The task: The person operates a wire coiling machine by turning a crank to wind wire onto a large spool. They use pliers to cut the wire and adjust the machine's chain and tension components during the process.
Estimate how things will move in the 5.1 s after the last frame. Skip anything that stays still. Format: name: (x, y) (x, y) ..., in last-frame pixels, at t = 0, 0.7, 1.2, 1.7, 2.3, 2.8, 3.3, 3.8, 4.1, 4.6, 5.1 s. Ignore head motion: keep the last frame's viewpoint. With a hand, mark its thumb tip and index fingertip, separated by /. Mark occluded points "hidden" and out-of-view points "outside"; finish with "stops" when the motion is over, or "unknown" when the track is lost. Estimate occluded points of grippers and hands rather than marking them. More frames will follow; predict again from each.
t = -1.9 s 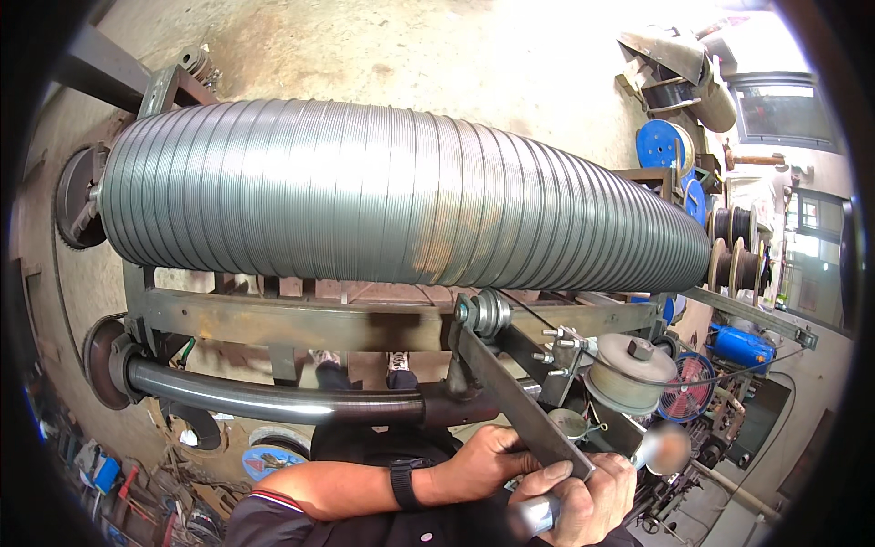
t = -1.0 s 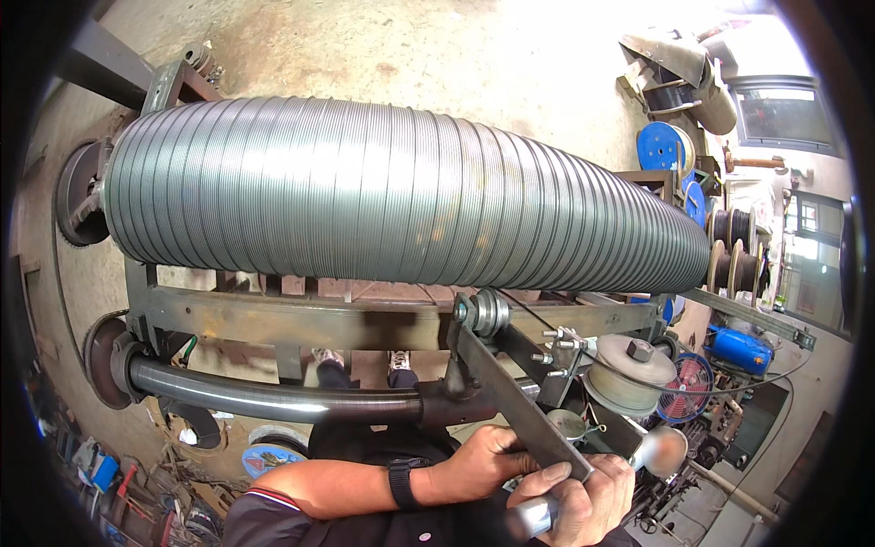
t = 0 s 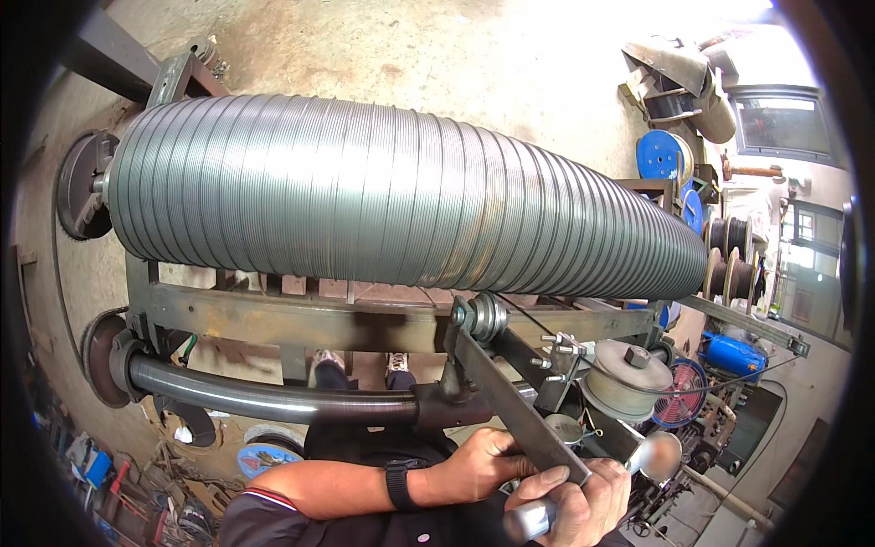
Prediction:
metal wire guide lever with handle: (521, 406) (514, 407) (507, 408) (502, 411) (491, 411) (485, 412) (476, 413) (470, 409) (461, 412) (459, 420) (452, 414)
left hand: (540, 468)/(547, 456) (535, 473)/(543, 460) (529, 476)/(538, 461) (524, 478)/(532, 464) (516, 479)/(526, 465) (510, 482)/(520, 469) (505, 483)/(516, 470) (499, 481)/(513, 470) (493, 483)/(514, 465) (484, 479)/(506, 471) (479, 487)/(500, 480)
right hand: (577, 465)/(574, 484) (568, 467)/(564, 486) (561, 469)/(557, 489) (554, 474)/(549, 495) (544, 475)/(536, 497) (534, 480)/(528, 504) (524, 482)/(517, 506) (518, 486)/(510, 510) (510, 487)/(503, 510) (498, 496)/(501, 512) (493, 497)/(489, 517)

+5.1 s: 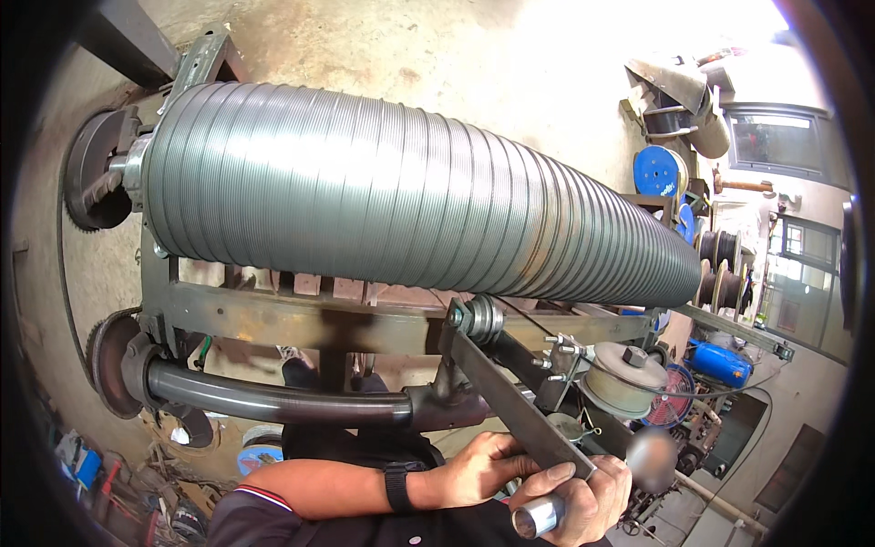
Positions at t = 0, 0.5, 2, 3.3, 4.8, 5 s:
metal wire guide lever with handle: (522, 405) (520, 408) (500, 409) (482, 411) (463, 414) (457, 413)
left hand: (539, 468)/(552, 461) (535, 473)/(546, 465) (520, 476)/(532, 468) (506, 483)/(520, 474) (487, 484)/(506, 474) (482, 485)/(503, 474)
right hand: (582, 462)/(578, 481) (579, 466)/(575, 485) (559, 476)/(556, 496) (539, 483)/(534, 505) (518, 493)/(507, 516) (509, 493)/(499, 517)

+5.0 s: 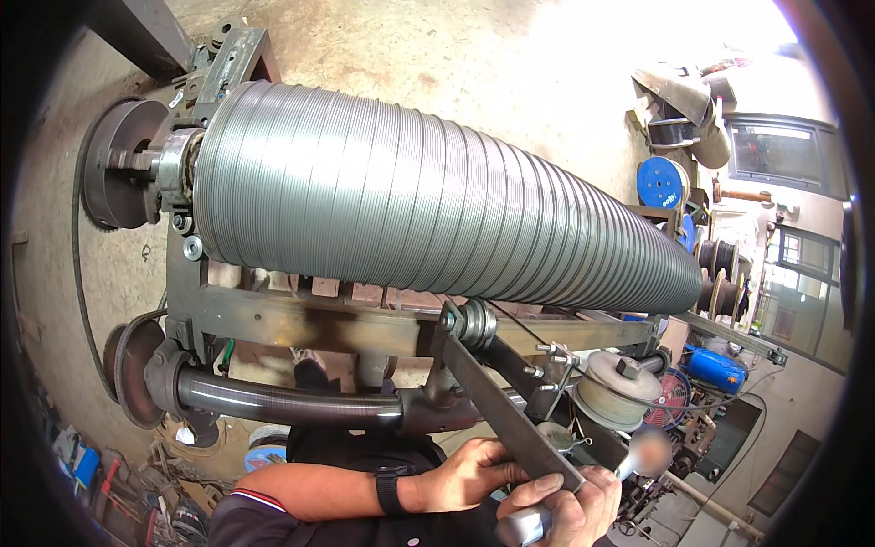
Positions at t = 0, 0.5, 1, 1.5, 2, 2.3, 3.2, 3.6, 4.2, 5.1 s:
metal wire guide lever with handle: (513, 410) (508, 410) (503, 412) (495, 413) (489, 413) (486, 414) (471, 413) (465, 412) (454, 417) (435, 416)
left hand: (528, 474)/(544, 464) (524, 475)/(539, 466) (519, 476)/(535, 467) (511, 479)/(526, 468) (509, 480)/(524, 470) (505, 482)/(520, 473) (494, 483)/(513, 476) (488, 485)/(507, 479) (480, 487)/(496, 483) (452, 484)/(475, 476)
right hand: (572, 471)/(564, 494) (566, 473)/(559, 495) (559, 477)/(553, 499) (550, 479)/(543, 502) (543, 480)/(536, 503) (539, 484)/(532, 508) (521, 488)/(516, 510) (516, 489)/(510, 512) (504, 495)/(499, 517) (475, 495)/(475, 514)

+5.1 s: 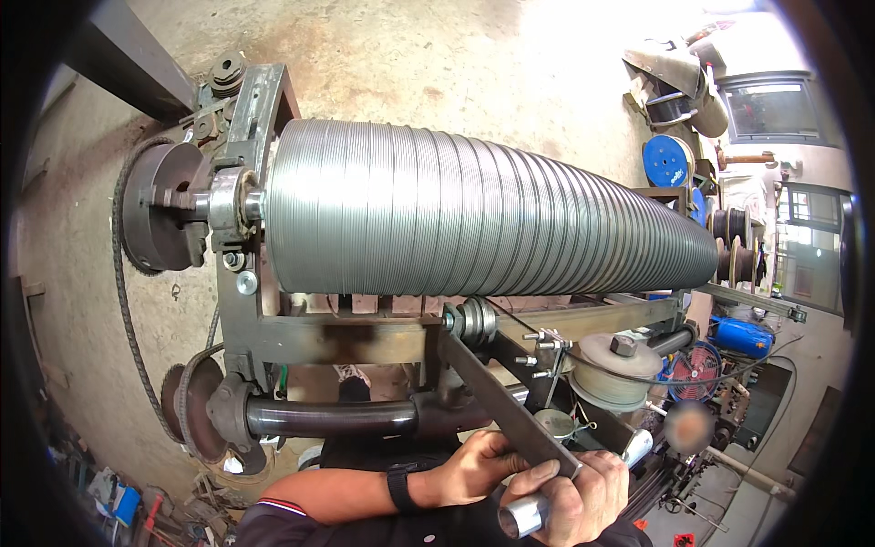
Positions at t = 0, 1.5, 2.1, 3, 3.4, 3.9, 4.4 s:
metal wire guide lever with handle: (513, 403) (493, 409) (486, 411) (472, 410) (469, 413) (460, 413) (452, 414)
left hand: (529, 463)/(547, 453) (508, 457)/(523, 451) (503, 463)/(521, 458) (492, 471)/(512, 463) (488, 470)/(505, 469) (479, 477)/(500, 465) (476, 481)/(497, 469)
right hand: (565, 457)/(567, 473) (539, 462)/(537, 477) (535, 471)/(533, 485) (522, 472)/(520, 489) (514, 476)/(513, 493) (502, 478)/(503, 497) (492, 481)/(491, 497)

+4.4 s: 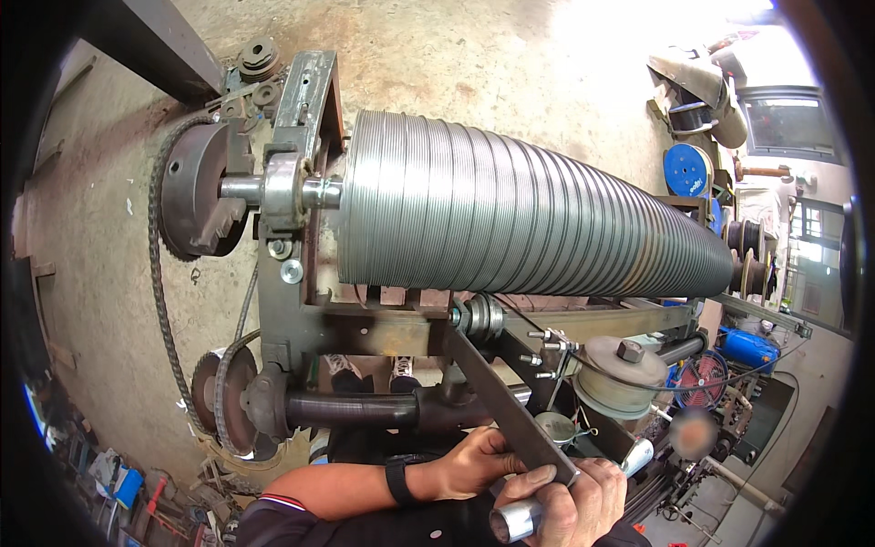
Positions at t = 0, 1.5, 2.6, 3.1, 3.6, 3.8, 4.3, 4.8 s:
metal wire guide lever with handle: (514, 405) (489, 400) (484, 408) (478, 408) (473, 412) (470, 413) (462, 413) (464, 406)
left hand: (525, 469)/(543, 458) (513, 463)/(537, 459) (503, 470)/(527, 464) (498, 478)/(523, 467) (493, 477)/(515, 471) (490, 481)/(513, 473) (485, 478)/(508, 473) (509, 483)/(530, 472)
right hand: (564, 462)/(563, 477) (548, 469)/(546, 487) (532, 477)/(530, 496) (523, 480)/(521, 499) (511, 483)/(512, 502) (506, 485)/(508, 503) (501, 486)/(498, 505) (501, 486)/(496, 504)

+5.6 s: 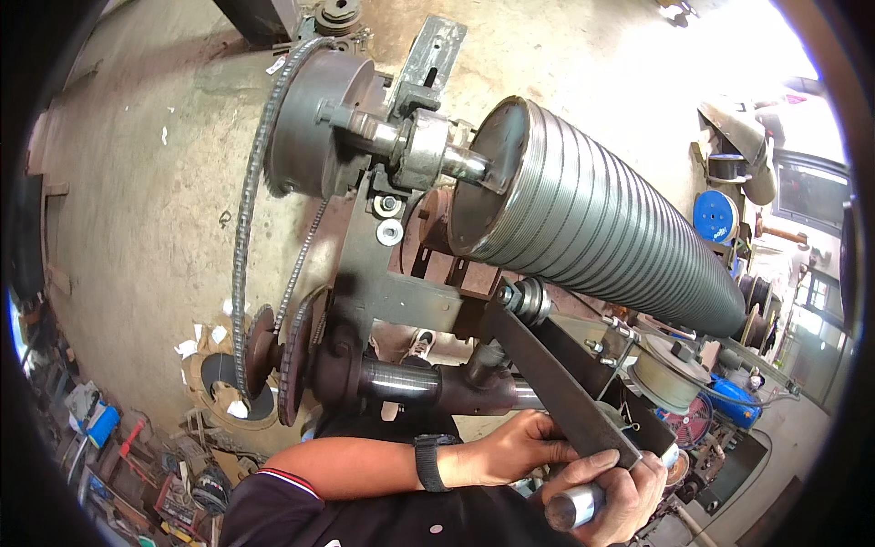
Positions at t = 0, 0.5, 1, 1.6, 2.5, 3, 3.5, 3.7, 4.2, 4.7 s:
metal wire guide lever with handle: (563, 387) (560, 376) (558, 382) (549, 383) (550, 383) (550, 386) (546, 383) (542, 382) (546, 385) (538, 387)
left hand: (578, 456)/(594, 444) (569, 438)/(584, 431) (555, 447)/(570, 442) (554, 450)/(567, 447) (549, 455)/(565, 453) (551, 458)/(565, 455) (546, 459)/(563, 456) (542, 462)/(564, 453) (546, 461)/(567, 454) (536, 463)/(553, 456)
right hand: (629, 446)/(619, 463) (610, 435)/(605, 456) (617, 443)/(611, 460) (611, 446)/(604, 469) (614, 448)/(606, 472) (615, 452)/(609, 472) (612, 452)/(605, 477) (608, 452)/(601, 477) (617, 453)/(608, 479) (609, 458)/(599, 481)

